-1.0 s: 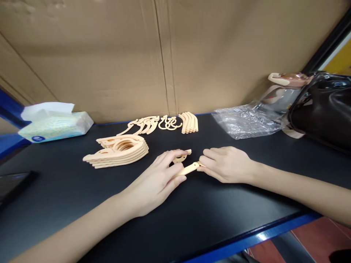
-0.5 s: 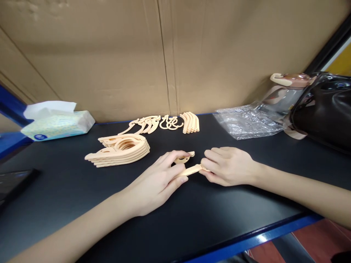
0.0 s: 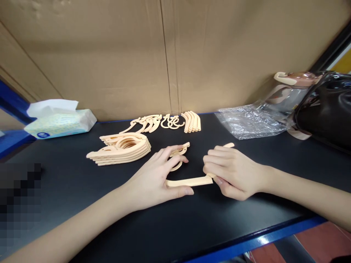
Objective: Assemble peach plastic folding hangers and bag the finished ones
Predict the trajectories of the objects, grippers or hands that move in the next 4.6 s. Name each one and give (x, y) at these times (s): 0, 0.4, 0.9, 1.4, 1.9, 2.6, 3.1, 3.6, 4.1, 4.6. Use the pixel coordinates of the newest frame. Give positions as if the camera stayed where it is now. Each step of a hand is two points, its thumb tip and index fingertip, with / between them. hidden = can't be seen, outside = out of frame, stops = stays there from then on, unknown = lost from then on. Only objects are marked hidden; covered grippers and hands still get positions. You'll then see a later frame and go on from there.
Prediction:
peach folding hanger: (189, 172) (185, 167) (184, 167) (181, 164) (182, 168) (181, 175) (183, 176) (195, 181) (198, 186) (188, 164)
left hand: (192, 193)/(188, 164) (192, 192)/(182, 162) (193, 191)/(179, 159) (187, 173)/(177, 160) (194, 187)/(180, 158) (186, 169)/(180, 161) (176, 161)/(182, 163) (175, 178)/(188, 161) (189, 200)/(195, 165) (185, 180)/(184, 150)
right hand: (215, 177)/(216, 182) (211, 169)/(201, 173) (203, 181)/(205, 180) (201, 176)/(195, 159) (200, 188)/(200, 178) (205, 188)/(200, 192) (207, 166)/(194, 168) (204, 159)/(196, 158) (204, 174)/(188, 174) (201, 157)/(205, 163)

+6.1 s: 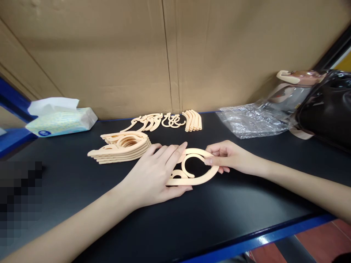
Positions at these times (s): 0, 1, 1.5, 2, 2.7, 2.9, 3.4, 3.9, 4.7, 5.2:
peach folding hanger: (190, 167) (138, 128) (119, 136) (121, 139) (120, 139) (121, 139) (115, 137) stops
left hand: (191, 186)/(187, 146) (152, 145)/(150, 113) (126, 146)/(126, 124) (125, 150)/(129, 129) (128, 147)/(132, 130) (128, 148)/(131, 129) (109, 150)/(116, 122) (105, 152)/(114, 124) (106, 146)/(113, 123) (162, 145)/(163, 123)
right hand: (203, 164)/(211, 168) (203, 157)/(200, 160) (205, 161)/(202, 163) (205, 162)/(201, 164) stops

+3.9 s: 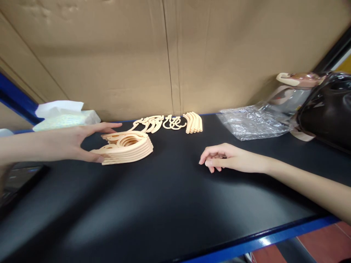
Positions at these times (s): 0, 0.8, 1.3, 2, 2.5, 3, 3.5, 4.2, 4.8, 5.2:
left hand: (110, 153)/(118, 126) (110, 148)/(117, 126) (164, 147)/(165, 126) (184, 179)/(190, 161) stops
right hand: (206, 164)/(202, 167) (206, 164)/(202, 167) (205, 164)/(202, 168) (203, 148)/(200, 149) (195, 120)/(195, 118) (193, 121)/(193, 121) (197, 115)/(195, 115) (195, 117)/(195, 118) (200, 119)/(201, 120) (198, 117)/(202, 116)

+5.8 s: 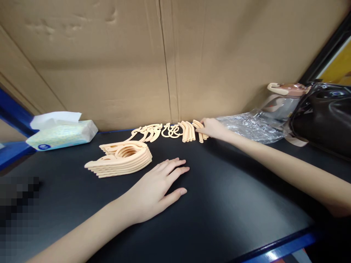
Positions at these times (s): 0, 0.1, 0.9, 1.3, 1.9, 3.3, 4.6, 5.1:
curved peach hanger arm: (202, 129) (203, 128) (204, 129) (204, 127) (202, 160) (197, 183) stops
curved peach hanger arm: (200, 132) (201, 133) (201, 132) (201, 135) (191, 147) (192, 164) stops
right hand: (198, 130)/(201, 129) (199, 131)/(202, 131) (200, 128)/(200, 122) (198, 124)/(201, 123) (187, 148)/(186, 146) (201, 133)/(203, 135) (185, 140)/(180, 134) (187, 136)/(184, 134)

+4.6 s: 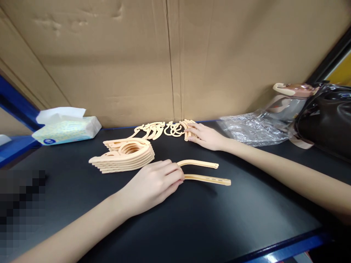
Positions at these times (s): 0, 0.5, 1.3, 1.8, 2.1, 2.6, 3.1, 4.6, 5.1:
curved peach hanger arm: (202, 178) (200, 179) (194, 170) (195, 167) (194, 165) (194, 167) (189, 161) (204, 198) (200, 195)
curved peach hanger arm: (196, 162) (196, 162) (196, 162) (196, 161) (195, 160) (194, 163) (188, 156) (203, 191) (198, 188)
peach hanger hook: (178, 132) (178, 132) (178, 132) (178, 132) (178, 132) (178, 132) (178, 132) (178, 162) (176, 160)
left hand: (181, 180)/(182, 183) (179, 181)/(183, 183) (180, 178)/(184, 179) (181, 177)/(189, 170) (180, 178)/(190, 171) (180, 176)/(192, 169) (181, 177)/(189, 162) (189, 207)/(199, 197) (192, 217)/(195, 195)
right hand: (189, 138)/(183, 132) (190, 135)/(187, 132) (189, 137)/(187, 130) (189, 137)/(187, 131) (189, 137)/(187, 131) (189, 137)/(187, 131) (183, 132)/(184, 131) (170, 157)/(176, 158) (154, 122)/(152, 121)

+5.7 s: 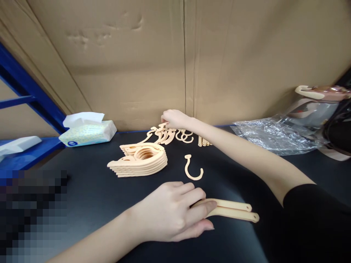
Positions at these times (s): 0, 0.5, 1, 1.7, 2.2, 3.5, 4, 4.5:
peach notched hanger end piece: (169, 135) (174, 119) (175, 128) (173, 133) (173, 135) (204, 141) (207, 180) (207, 170)
peach notched hanger end piece: (165, 136) (165, 136) (165, 136) (165, 136) (169, 136) (199, 132) (212, 162) (213, 163)
left hand: (213, 227)/(215, 204) (214, 228)/(217, 205) (214, 227)/(216, 205) (214, 225)/(213, 207) (214, 225)/(211, 207) (203, 197)/(214, 182) (207, 183)/(204, 159) (195, 176)/(209, 171)
right hand: (169, 124)/(164, 125) (171, 122)/(171, 114) (173, 123)/(172, 120) (175, 128)/(170, 126) (177, 128)/(175, 129) (210, 130)/(202, 132) (220, 165)/(207, 159) (218, 170)/(208, 152)

